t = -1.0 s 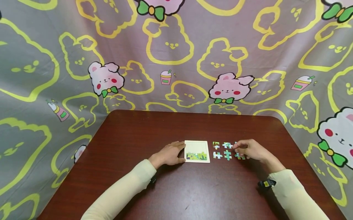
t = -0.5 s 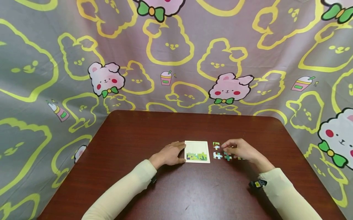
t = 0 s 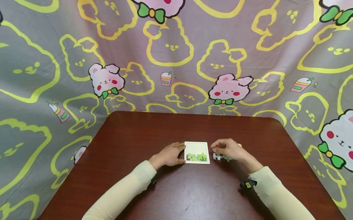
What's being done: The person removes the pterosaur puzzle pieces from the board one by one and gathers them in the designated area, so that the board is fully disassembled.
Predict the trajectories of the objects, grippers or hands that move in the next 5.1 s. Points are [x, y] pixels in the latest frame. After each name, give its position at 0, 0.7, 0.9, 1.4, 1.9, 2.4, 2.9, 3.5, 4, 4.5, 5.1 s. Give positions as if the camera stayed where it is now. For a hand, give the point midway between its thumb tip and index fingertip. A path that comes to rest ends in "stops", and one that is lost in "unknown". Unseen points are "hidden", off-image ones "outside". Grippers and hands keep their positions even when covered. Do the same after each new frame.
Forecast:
yellow-green corner puzzle piece with a purple patch: [190, 157] [190, 157] [190, 157] [190, 157] [190, 157] [190, 157] [189, 157] [190, 157] [191, 157] [192, 157] [205, 160]
right hand: [213, 150] [200, 151] [198, 153] [192, 155] [191, 156] [191, 155] [191, 156] [191, 154] [192, 153] [194, 153] [207, 155]

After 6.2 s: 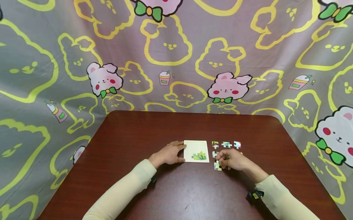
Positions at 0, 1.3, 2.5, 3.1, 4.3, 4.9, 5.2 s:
right hand: [218, 162] [197, 158] stops

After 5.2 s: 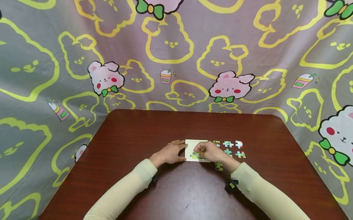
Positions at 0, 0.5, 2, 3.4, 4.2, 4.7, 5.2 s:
green and yellow edge puzzle piece: [196, 156] [195, 156] [202, 156] [229, 165] stops
right hand: [198, 154] [198, 154] [204, 153] [230, 162] [230, 162] [219, 157] [208, 157]

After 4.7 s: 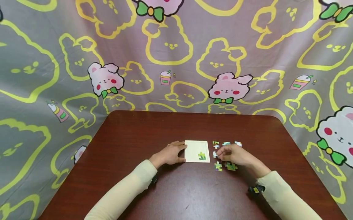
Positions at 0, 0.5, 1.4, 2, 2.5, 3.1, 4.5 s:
corner puzzle piece with a dark green plant: [202, 156] [202, 156] [202, 156] [202, 156] [201, 156] [206, 156] [238, 161]
right hand: [219, 158] [208, 158] [204, 154] [202, 154] [203, 154] [208, 152] [237, 156]

